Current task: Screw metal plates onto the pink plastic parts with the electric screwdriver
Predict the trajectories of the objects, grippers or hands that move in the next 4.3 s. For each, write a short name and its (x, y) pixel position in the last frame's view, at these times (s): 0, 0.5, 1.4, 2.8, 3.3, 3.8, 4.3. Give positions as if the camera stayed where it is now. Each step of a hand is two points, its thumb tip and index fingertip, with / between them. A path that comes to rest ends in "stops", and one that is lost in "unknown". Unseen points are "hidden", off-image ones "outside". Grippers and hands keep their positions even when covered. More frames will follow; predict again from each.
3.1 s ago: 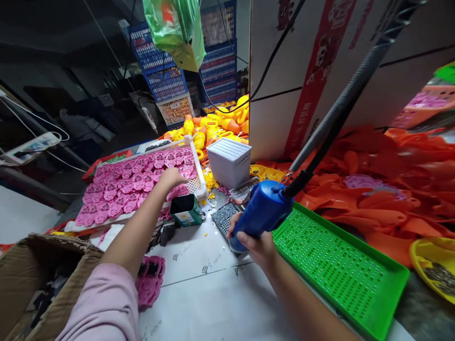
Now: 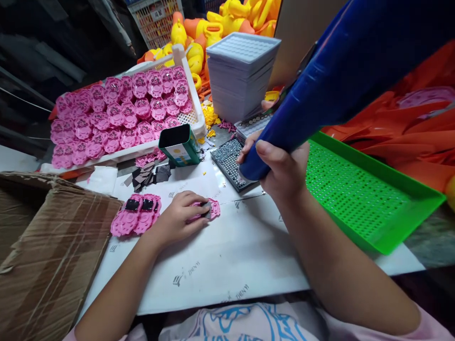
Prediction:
blue electric screwdriver: (348, 81) (294, 122) (268, 142) (270, 141) (311, 104) (300, 114) (290, 123)
right hand: (256, 140)/(263, 144) (251, 140)/(254, 136) (245, 150)/(255, 131) (251, 148)/(257, 147) (272, 130)/(271, 128) unknown

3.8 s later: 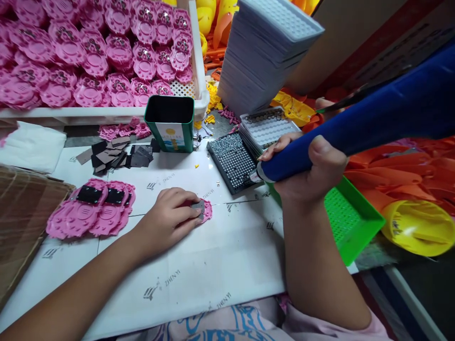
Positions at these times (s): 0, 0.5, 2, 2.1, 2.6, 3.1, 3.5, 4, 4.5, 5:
blue electric screwdriver: (374, 127) (357, 135) (240, 197) (231, 198) (264, 180) (352, 132) (357, 129) (360, 129) (373, 119) (340, 164)
pink plastic part: (200, 211) (200, 211) (203, 214) (203, 214) (203, 212) (194, 226) (195, 221) (201, 226) (202, 225) (205, 225)
gray metal plate: (199, 209) (199, 209) (201, 213) (201, 214) (200, 211) (205, 220) (201, 211) (202, 211) (203, 210) (210, 213)
left hand: (198, 217)/(199, 219) (199, 217)/(200, 220) (204, 220)/(203, 222) (203, 219)/(203, 222) (203, 222)/(203, 222) (185, 238)/(210, 223) (191, 235)/(209, 217) (198, 249)/(210, 215) (200, 248)/(211, 214) (204, 255)/(210, 213)

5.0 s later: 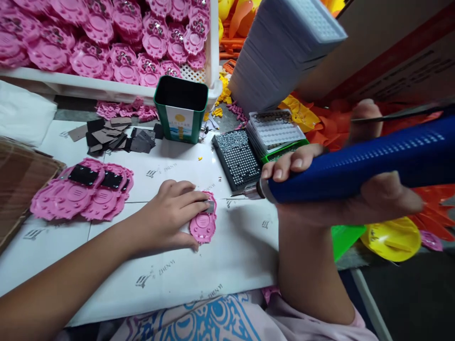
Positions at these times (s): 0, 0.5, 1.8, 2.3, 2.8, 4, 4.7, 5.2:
blue electric screwdriver: (366, 168) (297, 183) hidden (396, 129) (409, 126) (290, 187) (290, 197) (393, 143)
pink plastic part: (203, 218) (203, 220) (204, 216) (205, 216) (204, 217) (206, 217) (206, 216) (213, 215)
left hand: (199, 247)/(209, 207) (201, 247)/(207, 212) (198, 241)/(210, 210) (198, 236)/(210, 208) (198, 239)/(209, 210) (204, 241)/(205, 212) (205, 243)/(203, 212) (201, 225)/(210, 211)
right hand: (383, 175)/(358, 118) (295, 207)/(284, 173) unknown

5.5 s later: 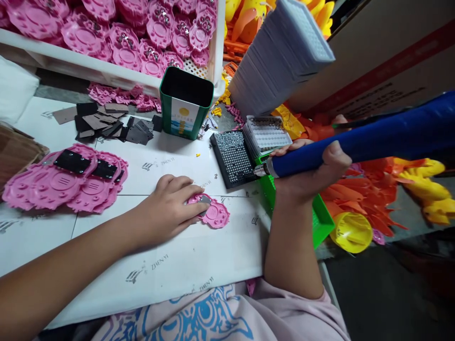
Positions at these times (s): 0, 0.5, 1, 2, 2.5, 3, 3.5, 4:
blue electric screwdriver: (366, 142) (366, 141) (364, 158) (280, 191) (271, 212) (328, 200) (397, 186) (355, 180)
pink plastic part: (209, 211) (209, 211) (209, 210) (207, 203) (208, 204) (206, 206) (207, 204) (179, 192)
gray metal plate: (203, 205) (202, 206) (203, 207) (202, 204) (203, 203) (202, 204) (198, 205) (171, 194)
left hand: (197, 213)/(206, 208) (200, 216)/(205, 208) (195, 214)/(207, 209) (200, 210)/(203, 203) (204, 215)/(199, 208) (207, 213)/(196, 208) (196, 228)/(199, 192) (173, 203)/(175, 185)
right hand: (329, 146)/(337, 115) (328, 148)/(325, 129) (365, 156)/(364, 119) (292, 222)/(275, 163) (276, 237)/(270, 165) unknown

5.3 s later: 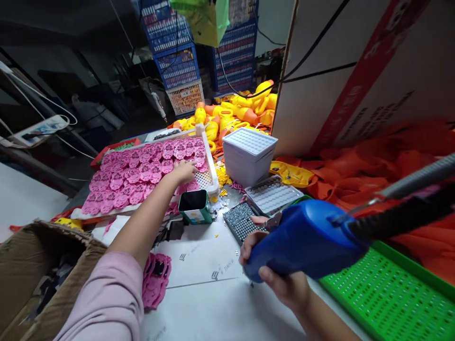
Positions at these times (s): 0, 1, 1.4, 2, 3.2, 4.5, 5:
blue electric screwdriver: (306, 241) (322, 234) (321, 238) (329, 232) (336, 229) (321, 241) (303, 244)
pink plastic part: (189, 170) (158, 175) (188, 285) (204, 306) (208, 304) (235, 308) (233, 295)
gray metal plate: hidden hidden hidden hidden (177, 228) (242, 286) (238, 284)
left hand: (199, 173)/(197, 167) (170, 206)/(164, 190) (194, 314)/(190, 285) (205, 324)/(209, 312) (174, 234)/(176, 232) (235, 287)/(239, 287) (229, 284)/(239, 283)
right hand: (258, 265)/(248, 235) (272, 265)/(259, 221) (268, 273)/(262, 247) (272, 271)/(260, 233) (275, 268)/(265, 226) (277, 268)/(272, 244) (272, 259)/(272, 225)

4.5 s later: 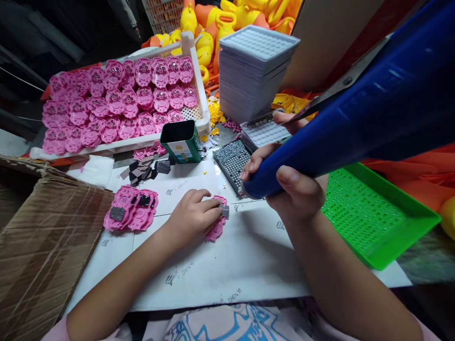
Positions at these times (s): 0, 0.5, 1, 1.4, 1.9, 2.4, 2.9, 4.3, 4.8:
blue electric screwdriver: (355, 116) (319, 133) (303, 143) (288, 146) (313, 137) (334, 113) (307, 125) (290, 133) hidden
pink plastic part: (215, 219) (214, 209) (216, 210) (216, 206) (215, 208) (212, 213) (204, 208) (197, 207) (193, 207)
gray metal plate: (223, 211) (220, 210) (224, 219) (224, 218) (225, 218) (225, 221) (224, 220) (223, 219) (223, 215)
left hand: (217, 212)/(220, 213) (211, 211)/(221, 210) (220, 220)/(223, 222) (218, 220)/(224, 218) (220, 221)/(224, 221) (219, 222)/(223, 227) (217, 221)/(224, 226) (220, 220)/(221, 227) (219, 216)/(218, 223)
right hand: (276, 165)/(267, 155) (269, 159)/(272, 132) (265, 158)/(271, 113) (264, 153)/(269, 156) (281, 149)/(286, 107) (281, 141)/(275, 150) (272, 147)/(274, 149) (266, 151)/(264, 153) unknown

